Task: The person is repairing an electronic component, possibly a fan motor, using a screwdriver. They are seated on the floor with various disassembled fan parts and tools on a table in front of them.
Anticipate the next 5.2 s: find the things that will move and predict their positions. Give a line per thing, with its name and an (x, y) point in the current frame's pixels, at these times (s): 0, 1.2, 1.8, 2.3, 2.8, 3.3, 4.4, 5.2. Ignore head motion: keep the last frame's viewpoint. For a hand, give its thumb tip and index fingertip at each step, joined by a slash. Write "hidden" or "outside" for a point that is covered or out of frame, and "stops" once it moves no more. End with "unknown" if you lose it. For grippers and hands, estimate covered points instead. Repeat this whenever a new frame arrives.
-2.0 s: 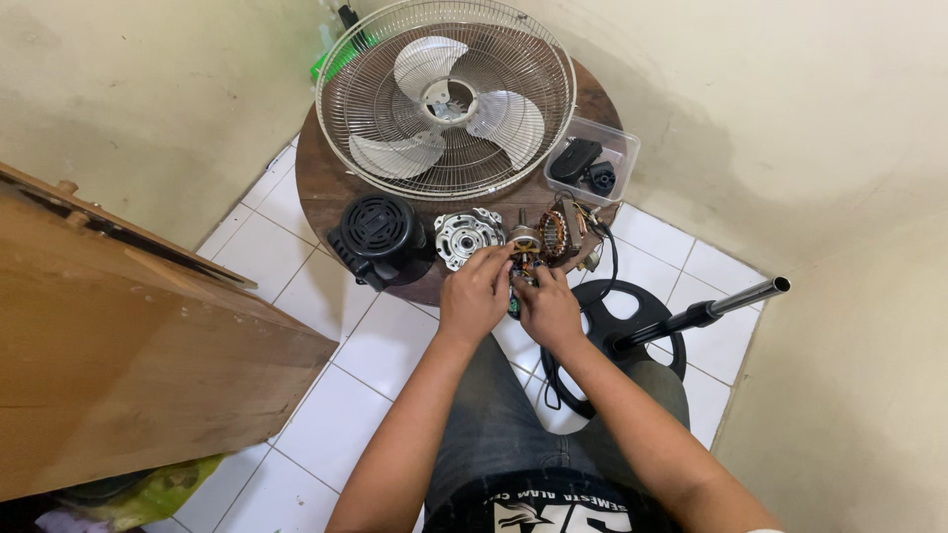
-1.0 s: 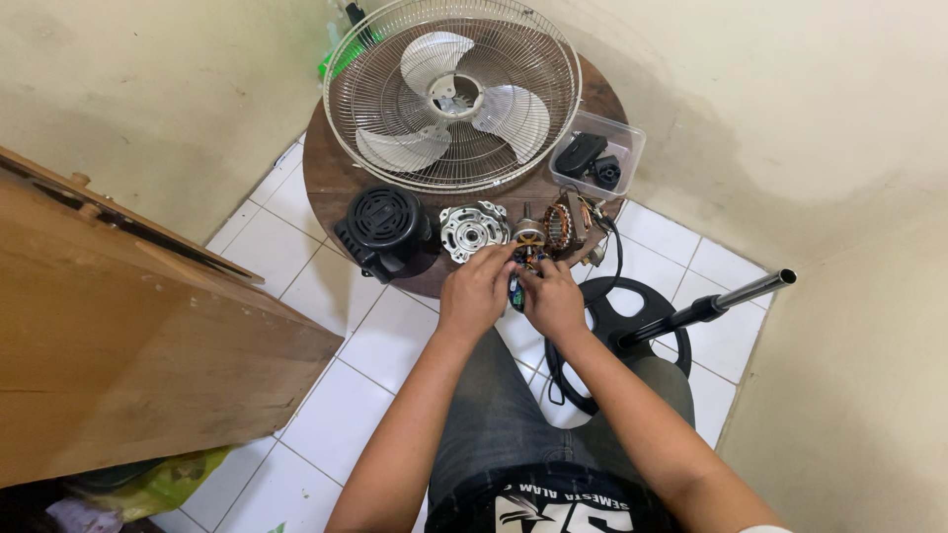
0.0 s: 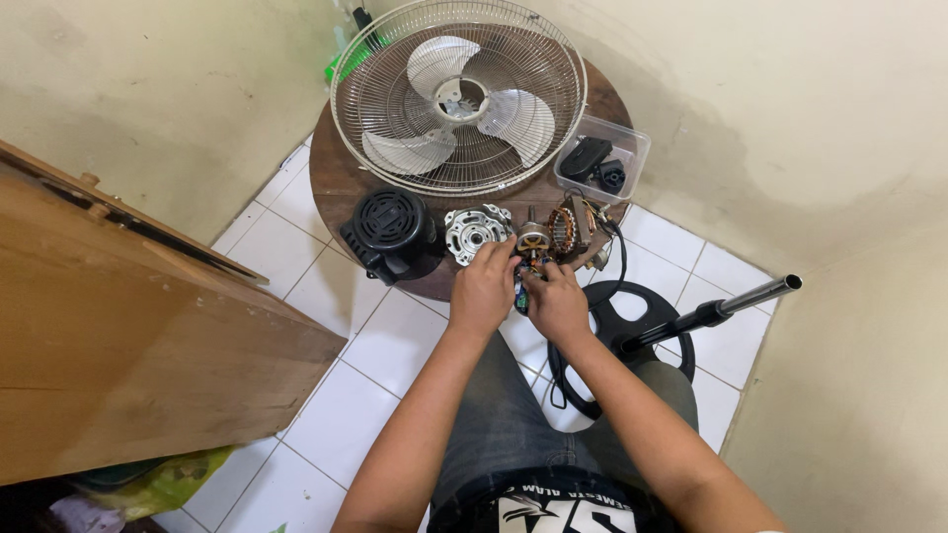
left hand: (518, 259)/(515, 237) (520, 268)/(517, 251) (524, 264)/(522, 240) (524, 256)/(512, 253) (521, 258)/(502, 261) (524, 263)/(505, 262) (519, 264)/(503, 254) (530, 257)/(510, 254)

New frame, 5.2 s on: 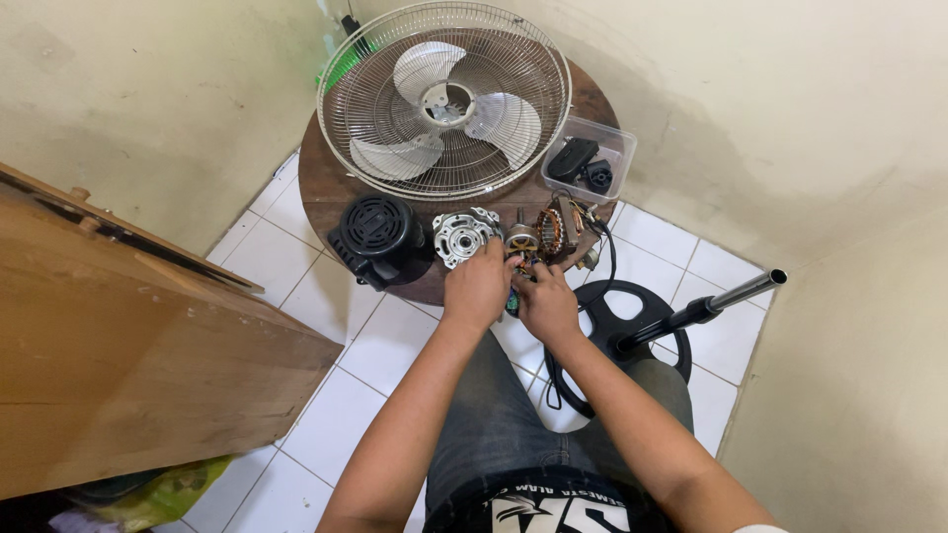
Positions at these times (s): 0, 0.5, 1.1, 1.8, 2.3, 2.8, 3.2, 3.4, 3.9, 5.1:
right hand: (526, 294)/(512, 279) (523, 291)/(514, 279) (524, 293)/(515, 281) (524, 293)/(519, 289) (524, 294)/(511, 276) (526, 295)/(512, 273) (510, 305)/(515, 270) (504, 316)/(515, 268) (510, 305)/(512, 269) (515, 287)/(510, 275)

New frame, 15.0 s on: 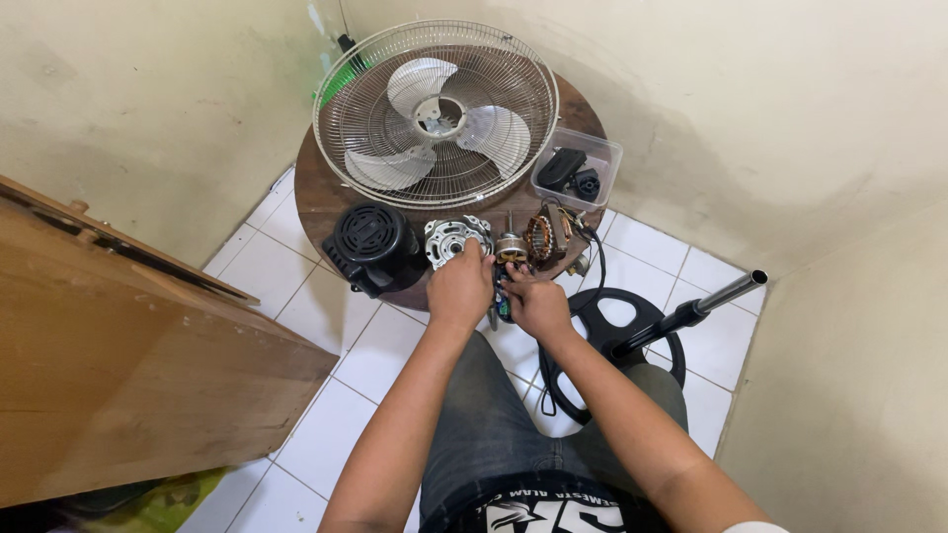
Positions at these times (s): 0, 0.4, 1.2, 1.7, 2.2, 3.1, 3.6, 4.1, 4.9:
left hand: (491, 257)/(477, 259) (490, 253)/(475, 255) (494, 258)/(478, 259) (498, 257)/(481, 258) (499, 254)/(480, 255) (510, 261)/(496, 261) (512, 267)/(498, 274) (510, 261)/(495, 273) (500, 259)/(482, 269)

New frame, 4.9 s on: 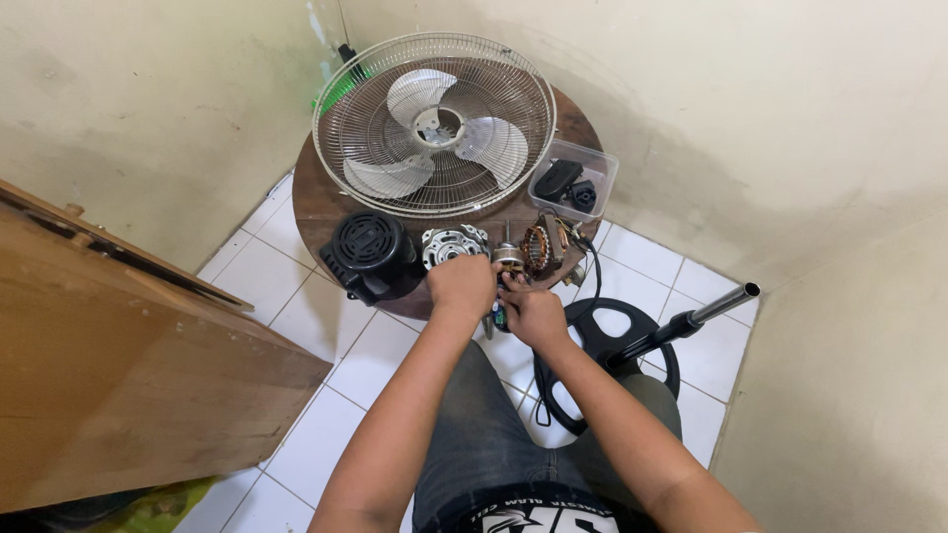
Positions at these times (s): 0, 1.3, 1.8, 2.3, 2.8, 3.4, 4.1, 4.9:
left hand: (498, 267)/(480, 277) (510, 290)/(488, 272) (496, 289)/(496, 272) (495, 292)/(493, 279) (492, 299)/(495, 292) (501, 307)/(498, 297) (492, 309)/(492, 296) (502, 294)/(497, 286)

